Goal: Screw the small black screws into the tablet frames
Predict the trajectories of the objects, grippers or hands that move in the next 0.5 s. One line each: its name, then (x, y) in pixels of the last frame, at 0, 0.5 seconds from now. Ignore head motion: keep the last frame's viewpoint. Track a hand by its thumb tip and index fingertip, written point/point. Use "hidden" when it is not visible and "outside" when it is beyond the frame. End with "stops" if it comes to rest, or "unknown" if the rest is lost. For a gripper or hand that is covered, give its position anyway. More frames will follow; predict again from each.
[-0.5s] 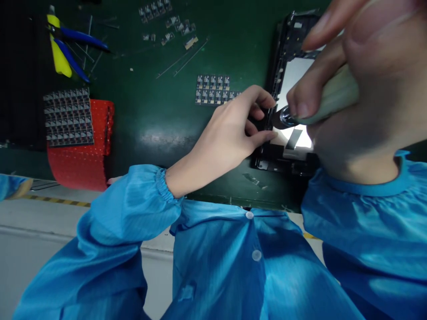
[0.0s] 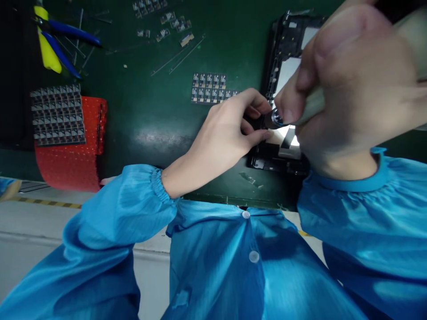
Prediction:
black tablet frame with silver plate: (288, 87) (325, 96)
left hand: (265, 133)/(266, 122) (269, 133)/(259, 110)

